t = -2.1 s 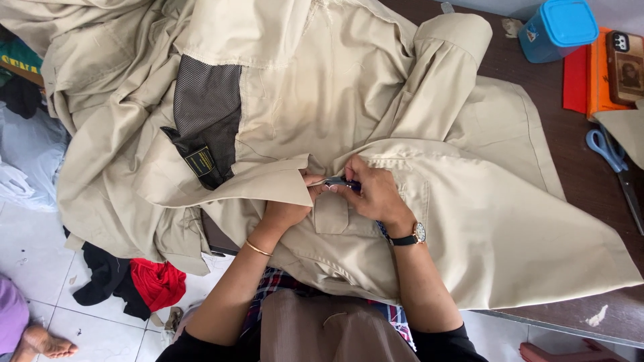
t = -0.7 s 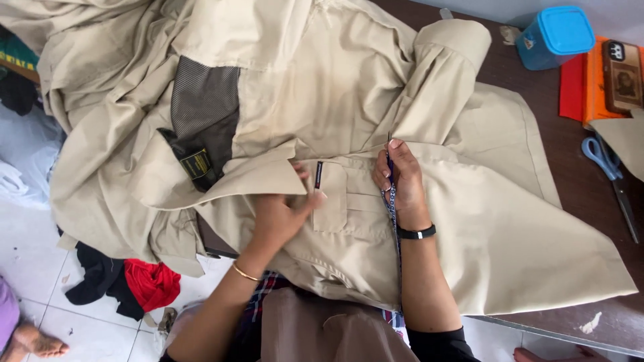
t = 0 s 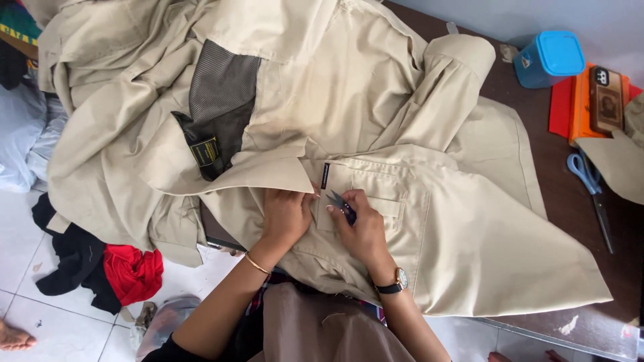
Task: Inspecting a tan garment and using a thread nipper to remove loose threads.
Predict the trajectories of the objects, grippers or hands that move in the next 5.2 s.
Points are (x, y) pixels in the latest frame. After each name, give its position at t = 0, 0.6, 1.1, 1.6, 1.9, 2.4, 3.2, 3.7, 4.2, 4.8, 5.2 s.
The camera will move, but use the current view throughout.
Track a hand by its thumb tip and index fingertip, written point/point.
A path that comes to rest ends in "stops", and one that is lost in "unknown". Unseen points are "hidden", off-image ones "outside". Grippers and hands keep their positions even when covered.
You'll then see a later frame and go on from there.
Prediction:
dark blue thread nipper: (343, 207) (357, 199) (353, 231) (339, 234) (354, 228) (341, 233) (336, 231) (366, 236) (399, 228) (410, 217) (412, 217)
left hand: (316, 192)/(313, 192) (291, 208)/(294, 223) (293, 252)/(293, 246) (318, 234)/(316, 221) (318, 232)/(316, 218) (315, 220)/(315, 220) (315, 224)/(313, 225) (317, 226)/(317, 218) (306, 216)/(308, 217) (361, 243)/(364, 235) (353, 212)/(343, 183)
right hand: (328, 210)/(343, 203) (346, 199)/(353, 196) (341, 233)/(351, 222) (331, 235)/(336, 229) (338, 231)/(344, 220) (333, 237)/(339, 229) (331, 234)/(338, 228) (363, 238)/(363, 233) (404, 217)/(398, 212) (420, 213)/(405, 204) (421, 211)/(407, 205)

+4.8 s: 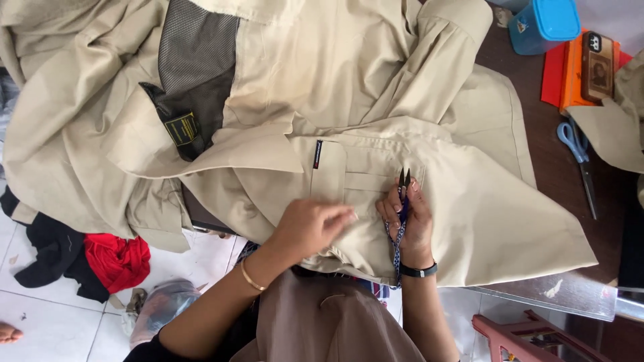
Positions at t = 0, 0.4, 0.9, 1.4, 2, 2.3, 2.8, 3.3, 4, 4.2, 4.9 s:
dark blue thread nipper: (404, 191) (405, 191) (364, 188) (346, 173) (369, 253) (359, 203) (330, 188) (327, 185) (335, 179) (332, 179) (326, 178)
left hand: (354, 220)/(357, 211) (344, 188)/(333, 159) (295, 178)/(292, 179) (286, 180)/(278, 176) (290, 187)/(305, 177) (318, 182)/(316, 165) (314, 176)/(310, 175) (314, 176)/(309, 178) (312, 166)/(308, 165) (318, 165)/(314, 163) (314, 169)/(311, 170)
right hand: (414, 186)/(398, 178) (415, 185)/(400, 179) (351, 187)/(361, 177) (340, 172)/(342, 163) (350, 255)/(366, 265) (346, 208)/(348, 213) (324, 194)/(339, 201) (320, 192)/(336, 199) (328, 187)/(340, 195) (327, 187)/(340, 194) (321, 184)/(336, 192)

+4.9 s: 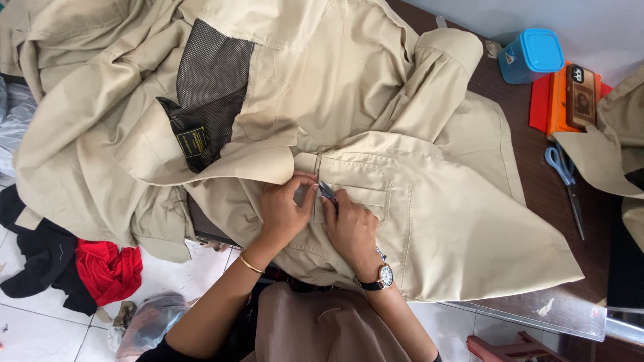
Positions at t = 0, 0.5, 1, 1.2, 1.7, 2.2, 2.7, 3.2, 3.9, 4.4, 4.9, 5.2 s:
dark blue thread nipper: (328, 193) (350, 211) (366, 200) (367, 200) (351, 201) (349, 205) (349, 207) (332, 222) (326, 219) (329, 219) (335, 190) (338, 191)
left hand: (317, 184)/(314, 185) (294, 179)/(297, 180) (312, 207)/(310, 199) (301, 204)/(302, 208) (299, 217)/(296, 213) (307, 211)/(308, 211) (303, 209)/(299, 213) (307, 206)/(304, 208) (309, 204)/(304, 208) (295, 199)/(295, 206) (263, 272)/(251, 284) (327, 224)/(297, 194)
right hand: (323, 199)/(337, 207) (342, 213)/(342, 216) (367, 200)/(359, 209) (368, 199)/(361, 208) (345, 202)/(344, 213) (342, 205)/(342, 216) (342, 206)/(342, 217) (325, 229)/(338, 233) (322, 224)/(335, 231) (323, 221)/(334, 229) (330, 194)/(335, 201) (332, 195)/(336, 202)

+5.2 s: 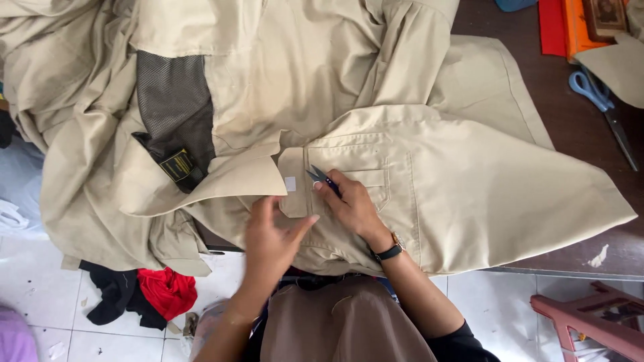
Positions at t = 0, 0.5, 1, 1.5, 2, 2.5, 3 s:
dark blue thread nipper: (325, 181) (328, 184) (317, 189) (299, 192) (301, 193) (344, 223) (472, 249)
left hand: (316, 218)/(280, 194) (300, 191)/(296, 188) (262, 192)/(264, 208) (271, 191)/(270, 203) (277, 193)/(273, 204) (282, 261)/(284, 279) (348, 239)/(348, 194)
right hand: (319, 187)/(326, 193) (319, 189)/(326, 193) (310, 195)/(322, 196) (301, 202)/(313, 199) (302, 201)/(313, 198) (330, 229)/(345, 226) (443, 237)/(438, 238)

